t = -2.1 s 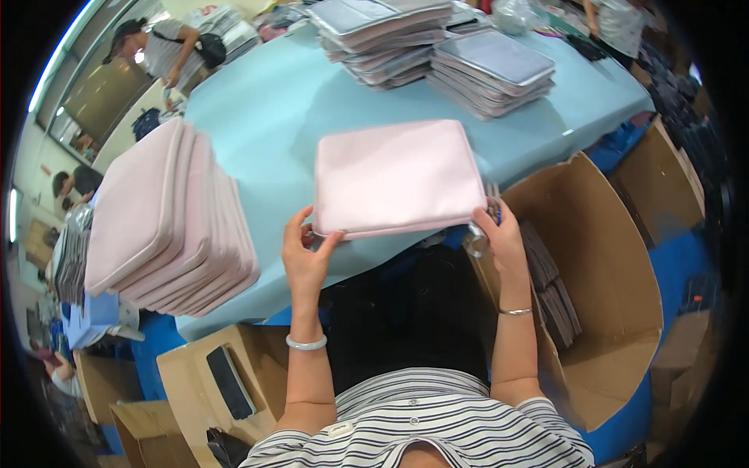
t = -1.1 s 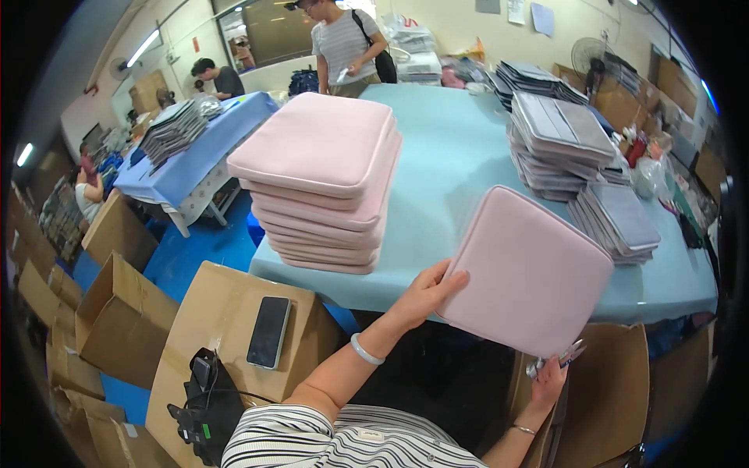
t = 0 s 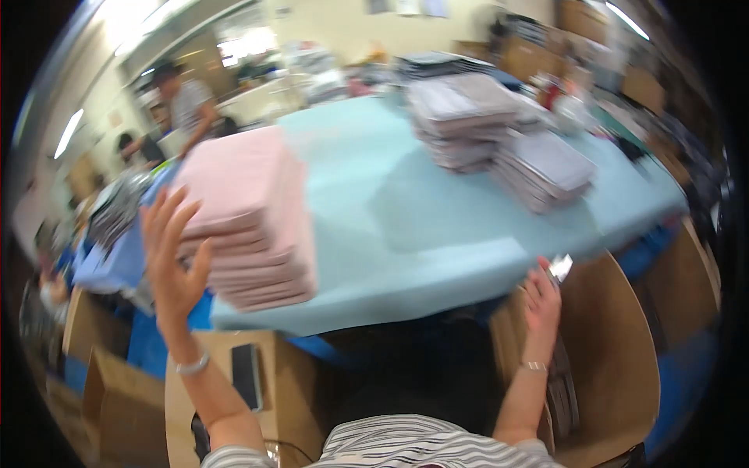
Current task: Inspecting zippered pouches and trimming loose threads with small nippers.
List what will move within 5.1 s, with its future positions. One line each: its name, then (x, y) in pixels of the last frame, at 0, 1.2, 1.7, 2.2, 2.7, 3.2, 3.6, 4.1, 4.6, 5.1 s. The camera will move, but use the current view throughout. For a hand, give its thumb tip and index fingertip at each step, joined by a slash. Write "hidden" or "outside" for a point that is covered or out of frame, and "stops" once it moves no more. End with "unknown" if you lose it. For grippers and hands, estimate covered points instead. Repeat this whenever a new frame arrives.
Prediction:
pink pouch with grey lining showing: (552, 159) (488, 223) (434, 246) (440, 246) (439, 246) (441, 246) (447, 260) (444, 256) (440, 238) (492, 217)
small thread nippers: (557, 270) (577, 260) (526, 282) (519, 276) (512, 273) (479, 304) (529, 279) (526, 277) (508, 286) (512, 281)
left hand: (202, 241)/(199, 206) (390, 235)/(419, 240) (411, 247)/(412, 240) (407, 253)/(410, 247) (407, 256)/(410, 249) (416, 259)/(412, 249) (419, 277)/(416, 263) (414, 267)/(411, 255) (388, 230)/(407, 225) (443, 247)/(448, 238)
right hand: (540, 271)/(539, 257) (548, 260)/(555, 256) (509, 276)/(511, 274) (502, 272)/(503, 268) (499, 268)/(498, 268) (463, 298)/(465, 302) (518, 269)/(531, 271) (516, 273)/(524, 261) (496, 281)/(500, 273) (486, 272)/(491, 271)

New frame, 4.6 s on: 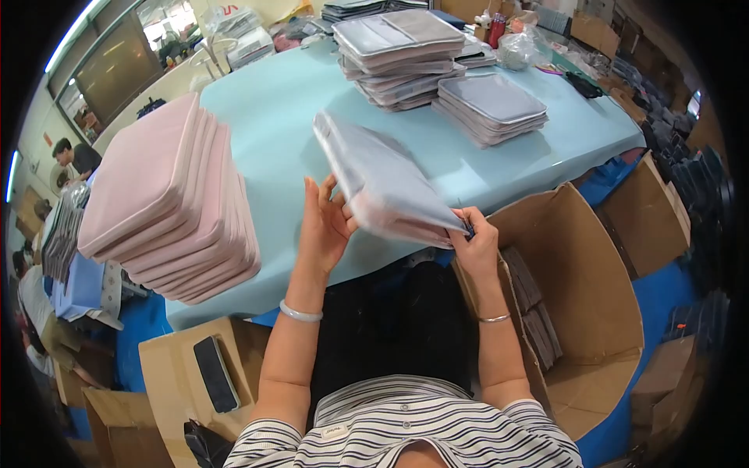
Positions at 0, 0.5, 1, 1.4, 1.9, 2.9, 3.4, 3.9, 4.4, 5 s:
pink pouch with grey lining showing: (384, 181) (439, 151) (432, 100) (419, 143) (452, 143) (415, 207) (416, 209) (411, 209) (410, 207) (404, 203)
small thread nippers: (467, 225) (471, 219) (615, 162) (537, 158) (557, 185) (532, 208) (534, 250) (531, 248) (527, 251) (522, 259)
left hand: (324, 181)/(345, 172) (388, 191)/(392, 180) (266, 110)/(285, 114) (361, 176)/(355, 169) (338, 150)/(345, 153) (298, 220)/(311, 210) (299, 219)/(317, 202) (429, 276)/(432, 267) (420, 270)/(417, 260) (407, 262)/(409, 264)
right hand: (453, 220)/(456, 212) (441, 212)/(446, 211) (580, 147)/(584, 148) (502, 148)/(509, 145) (528, 173)/(537, 178) (521, 206)/(515, 208) (523, 262)/(526, 261) (512, 258)/(523, 259) (513, 255)/(527, 262) (512, 260)/(521, 264)

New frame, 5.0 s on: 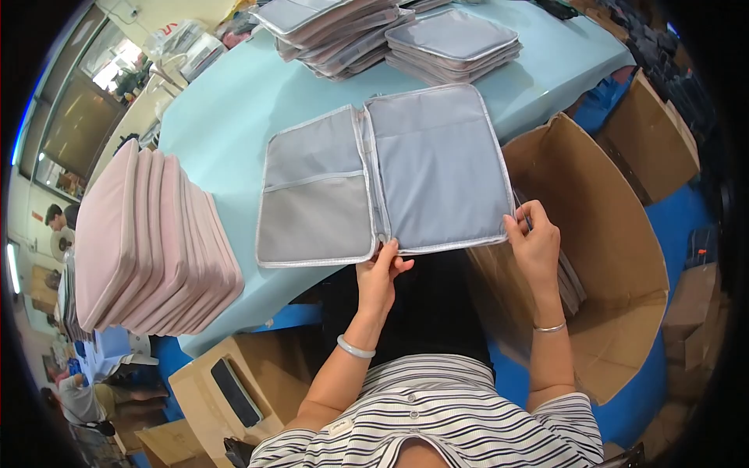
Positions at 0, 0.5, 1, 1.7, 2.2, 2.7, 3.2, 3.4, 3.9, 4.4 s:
small thread nippers: (522, 214) (521, 217) (524, 209) (522, 201) (434, 184) (382, 174) stops
left hand: (393, 240)/(396, 242) (407, 259)/(404, 254) (361, 179)/(358, 176) (358, 181)/(359, 182) (357, 176)/(358, 171) stops
right hand: (510, 217)/(522, 220) (513, 216)/(519, 214) (516, 210)/(522, 210) (515, 204)/(526, 201) (437, 189)/(441, 172) (387, 181)/(396, 171) stops

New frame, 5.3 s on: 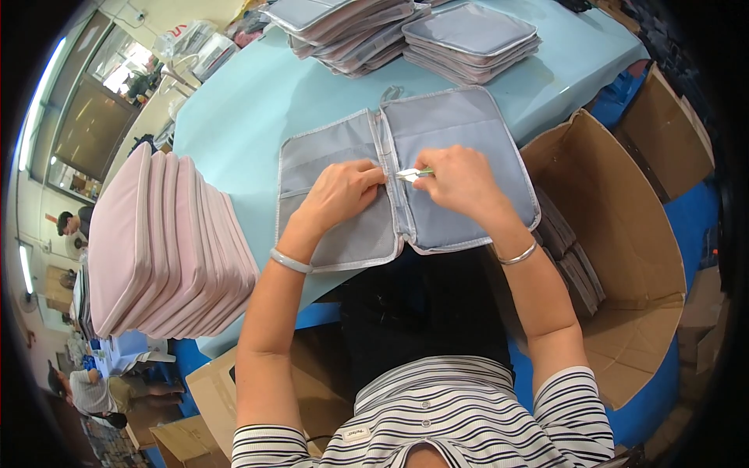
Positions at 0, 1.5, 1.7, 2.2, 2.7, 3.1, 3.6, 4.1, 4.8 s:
small thread nippers: (415, 173) (413, 181) (411, 182) (412, 180) (412, 180) (412, 178) (431, 167) (434, 174) (405, 183)

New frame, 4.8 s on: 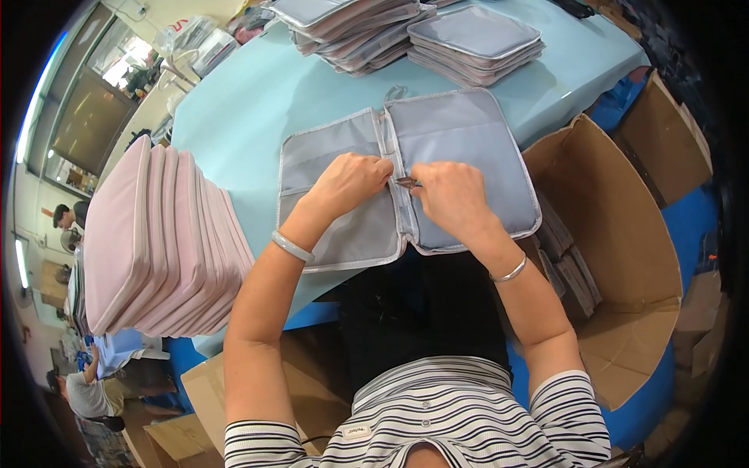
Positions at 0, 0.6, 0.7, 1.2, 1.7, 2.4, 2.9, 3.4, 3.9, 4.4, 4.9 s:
small thread nippers: (408, 183) (404, 179) (406, 177) (452, 166) (450, 176) (417, 179) (425, 174) (415, 182) (406, 180) (410, 179) (419, 176)
left hand: (384, 176)/(379, 174) (384, 176)/(379, 175) (384, 177)/(378, 175) (393, 182)/(389, 176) (391, 181)/(386, 178) (385, 176)/(382, 171) (388, 206)/(380, 209) (388, 177)/(382, 172) (387, 174)/(376, 174) stops
right hand: (419, 186)/(425, 183) (424, 176)/(424, 178) (424, 175)/(423, 176) (450, 181)/(458, 163) (447, 188)/(455, 170) (422, 190)/(427, 175) (424, 184)/(430, 170) (421, 191)/(423, 176) (417, 187)/(424, 182) (413, 187)/(420, 177) (417, 183)/(424, 176)

